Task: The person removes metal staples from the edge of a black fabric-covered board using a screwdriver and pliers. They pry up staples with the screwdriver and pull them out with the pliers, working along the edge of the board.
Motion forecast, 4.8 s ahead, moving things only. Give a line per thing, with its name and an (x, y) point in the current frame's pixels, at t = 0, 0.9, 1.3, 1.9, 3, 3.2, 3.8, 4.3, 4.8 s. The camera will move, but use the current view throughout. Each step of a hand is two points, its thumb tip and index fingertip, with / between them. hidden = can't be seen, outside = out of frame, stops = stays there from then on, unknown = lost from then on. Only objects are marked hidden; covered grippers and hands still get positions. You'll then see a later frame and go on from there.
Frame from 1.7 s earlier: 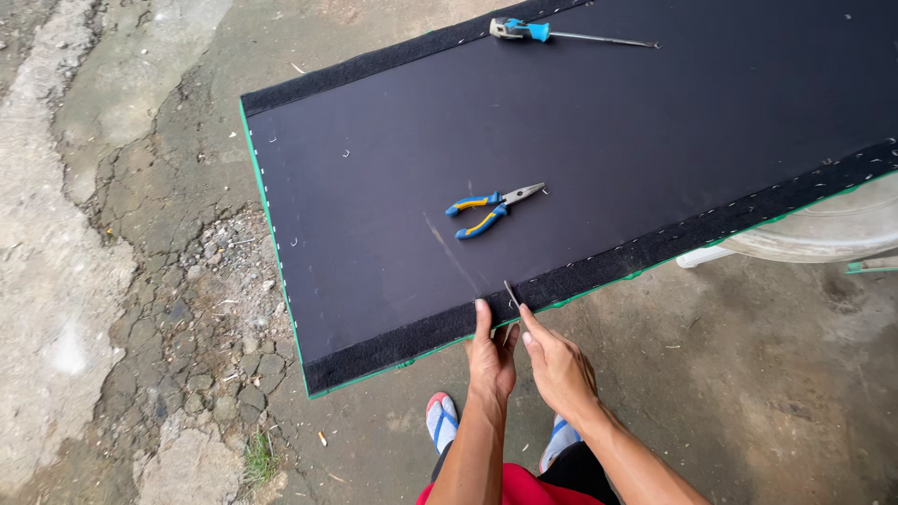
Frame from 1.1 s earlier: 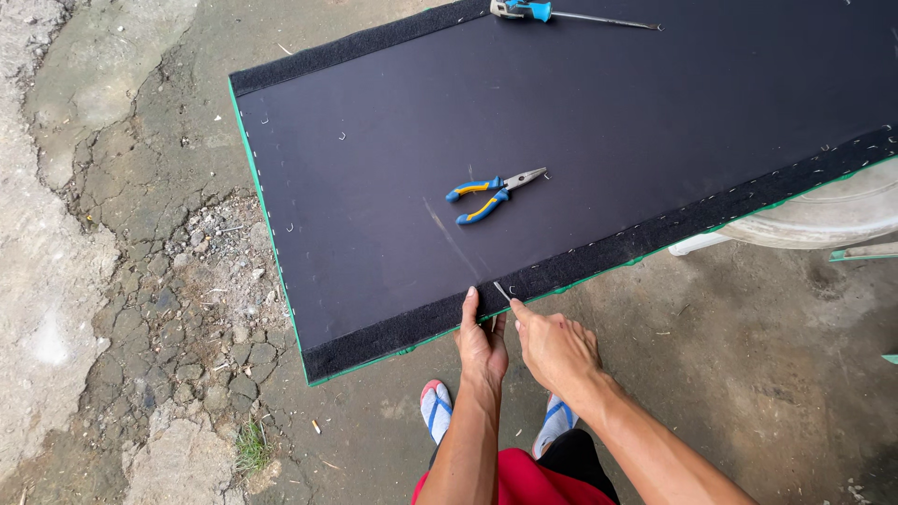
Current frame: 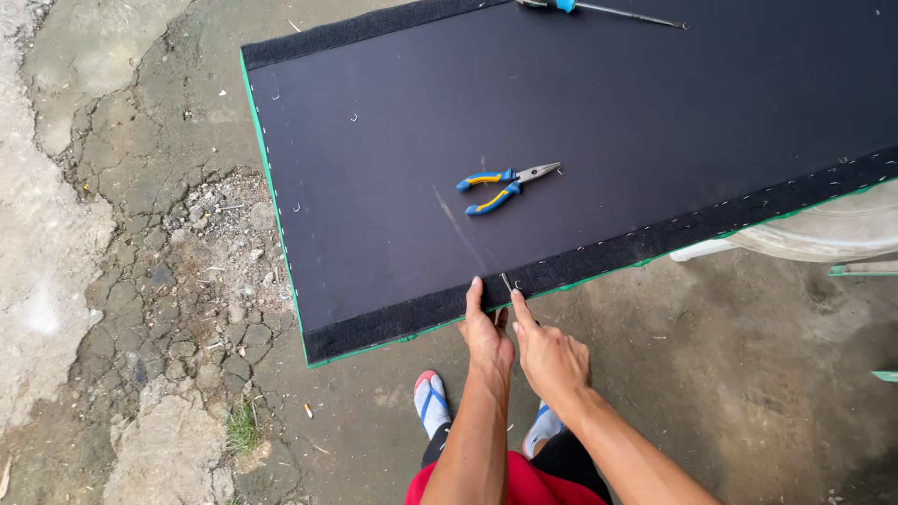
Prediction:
flathead screwdriver with dark handle: (509, 288) (503, 285) (506, 288) (513, 281) (495, 292) (490, 289) (495, 287) (495, 289) (554, 297)
left hand: (476, 283)/(480, 288) (472, 283)/(487, 290) (473, 285)/(483, 286) (452, 290)/(455, 292) (454, 289)/(453, 287) (453, 290)/(449, 287) (455, 288)/(454, 286) (449, 289)/(458, 288) (477, 286)/(475, 282)
right hand: (517, 328)/(516, 291) (509, 328)/(506, 292) (514, 329)/(514, 291) (513, 330)/(522, 285) (512, 314)/(507, 298) (512, 312)/(501, 288) (509, 323)/(502, 288) (502, 341)/(509, 298) (570, 330)/(565, 306)

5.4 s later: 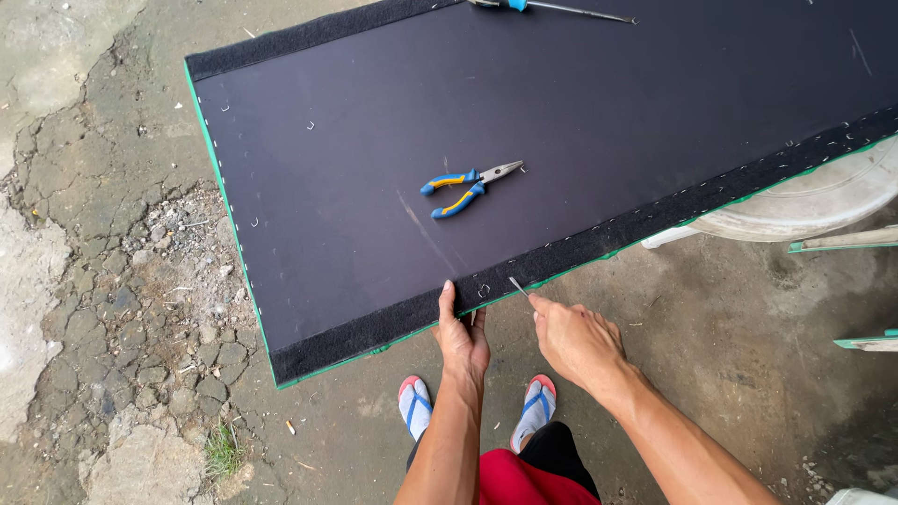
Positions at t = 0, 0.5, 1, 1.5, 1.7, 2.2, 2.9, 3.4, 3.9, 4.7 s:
flathead screwdriver with dark handle: (522, 290) (515, 291) (512, 300) (585, 283) (589, 284) (576, 272) (576, 272) (567, 271) (573, 271) (654, 271)
left hand: (447, 286)/(451, 285) (442, 291)/(447, 289) (440, 294)/(447, 291) (436, 299)/(441, 298) (434, 300)/(440, 297) (431, 301)/(436, 300) (429, 297)/(434, 297) (427, 294)/(434, 297) (429, 294)/(436, 293) (428, 303)/(431, 299)
right hand: (542, 316)/(536, 297) (526, 309)/(524, 306) (517, 346)/(523, 309) (598, 312)/(595, 287) (605, 316)/(598, 288) (592, 281)/(598, 296) (604, 297)/(590, 271) (594, 299)/(578, 269) (570, 318)/(583, 280) (647, 302)/(656, 279)

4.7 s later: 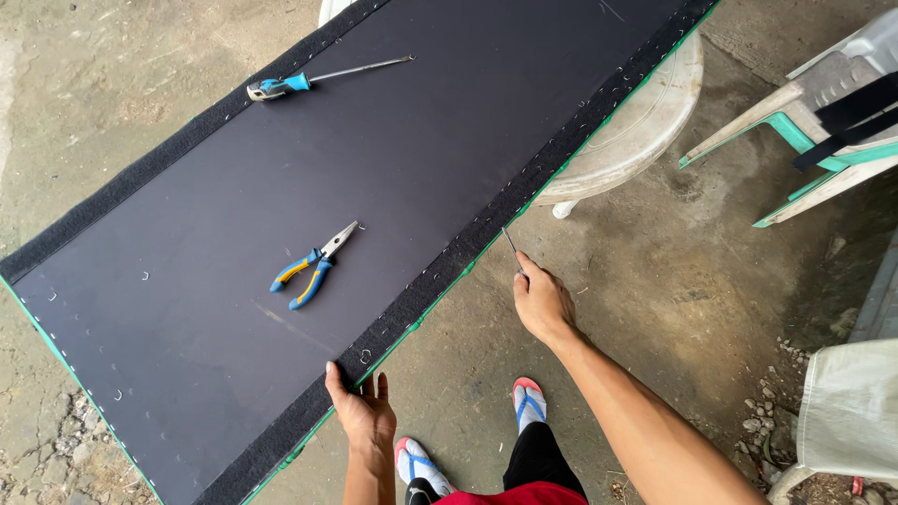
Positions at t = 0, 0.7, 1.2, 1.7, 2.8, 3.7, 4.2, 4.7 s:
flathead screwdriver with dark handle: (514, 248) (514, 244) (516, 240) (517, 239) (507, 245) (511, 245) (533, 249) (529, 238)
left hand: (329, 366)/(338, 359) (331, 364)/(341, 358) (332, 361)/(344, 357) (333, 362)/(344, 356) (326, 369)/(340, 365) (331, 364)/(347, 357) (343, 365)/(357, 364) (325, 376)/(337, 366)
right hand: (518, 278)/(520, 254) (520, 274)/(524, 250) (523, 273)/(525, 250) (525, 265)/(527, 242) (511, 275)/(514, 252) (515, 281)/(518, 256) (532, 267)/(540, 248) (525, 227)/(512, 241)

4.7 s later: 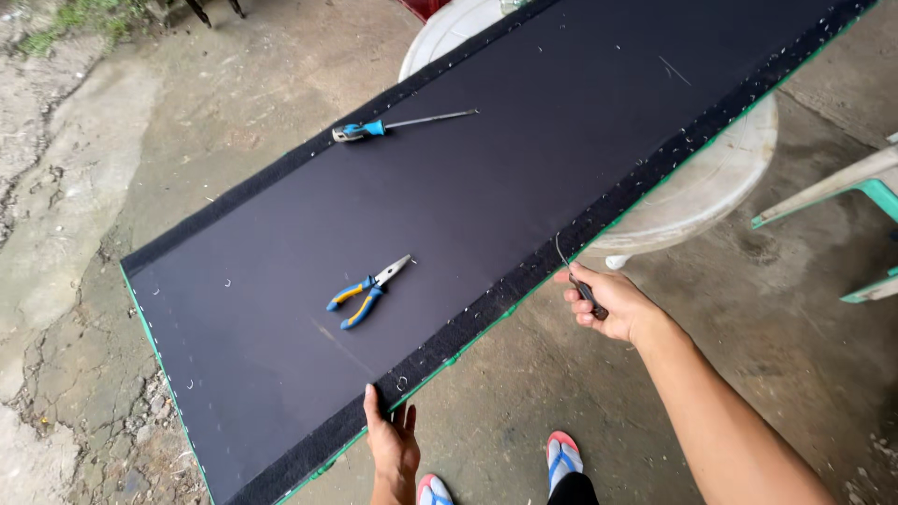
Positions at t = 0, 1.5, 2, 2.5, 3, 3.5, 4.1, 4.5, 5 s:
flathead screwdriver with dark handle: (577, 281) (538, 294) (534, 296) (548, 307) (540, 281) (524, 305) (520, 308) (478, 274) (531, 312)
left hand: (369, 391)/(380, 384) (370, 380)/(383, 381) (373, 384)/(385, 386) (374, 383)/(386, 381) (377, 379)/(389, 374) (377, 380)/(392, 375) (376, 379)/(392, 377) (387, 381)/(400, 377) (381, 376)/(395, 375)
right hand: (573, 270)/(559, 283) (549, 332)/(548, 301) (532, 325)/(536, 300) (546, 316)/(542, 303) (544, 292)/(551, 297) (540, 338)/(535, 311) (537, 332)/(532, 312) (481, 301)/(483, 276) (538, 341)/(538, 315)

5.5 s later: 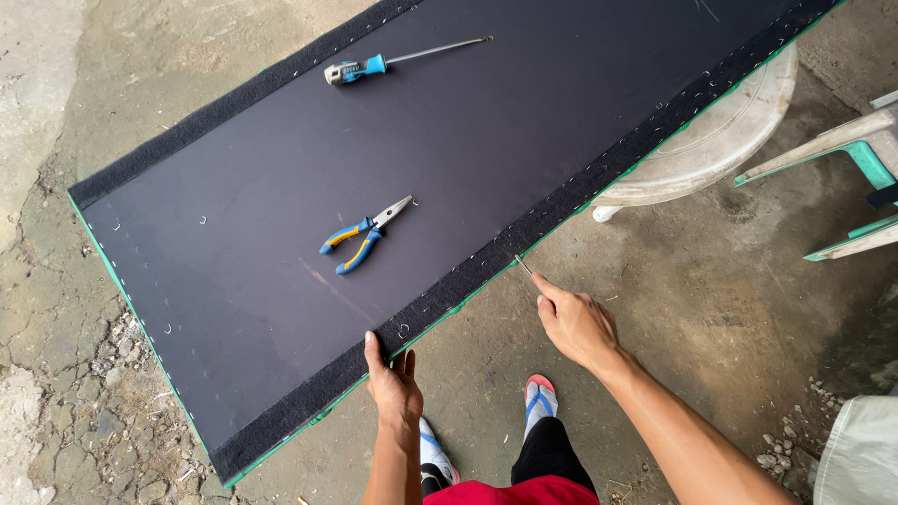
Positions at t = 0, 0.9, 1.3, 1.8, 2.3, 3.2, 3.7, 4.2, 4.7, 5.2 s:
flathead screwdriver with dark handle: (528, 269) (524, 264) (521, 281) (530, 288) (531, 280) (508, 296) (498, 291) (497, 293) (482, 283) (484, 271)
right hand: (544, 301)/(540, 276) (536, 283)/(540, 285) (522, 307)/(523, 282) (523, 301)/(518, 305) (533, 284)/(526, 292) (527, 327)/(521, 299) (517, 324)/(510, 296) (524, 323)/(509, 292) (489, 315)/(490, 282) (499, 286)/(494, 264)

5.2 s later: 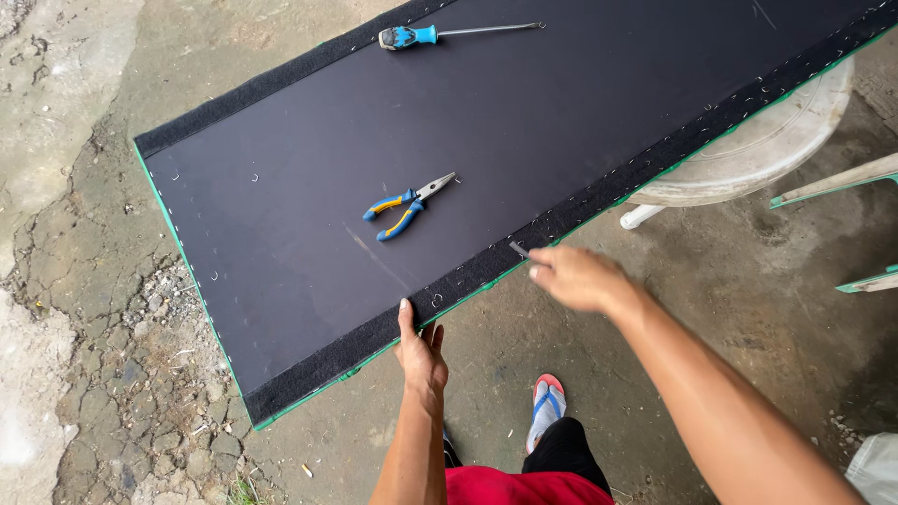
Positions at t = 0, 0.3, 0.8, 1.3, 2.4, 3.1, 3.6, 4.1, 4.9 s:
flathead screwdriver with dark handle: (523, 252) (521, 285) (519, 284) (508, 282) (497, 286) (491, 287) (486, 296) (480, 280) (471, 305)
right hand: (537, 268)/(533, 247) (536, 314)/(532, 288) (534, 311)/(530, 289) (516, 298)/(513, 281) (515, 309)/(510, 288) (508, 313)/(503, 294) (486, 321)/(488, 293) (500, 323)/(500, 294) (489, 339)/(484, 309)

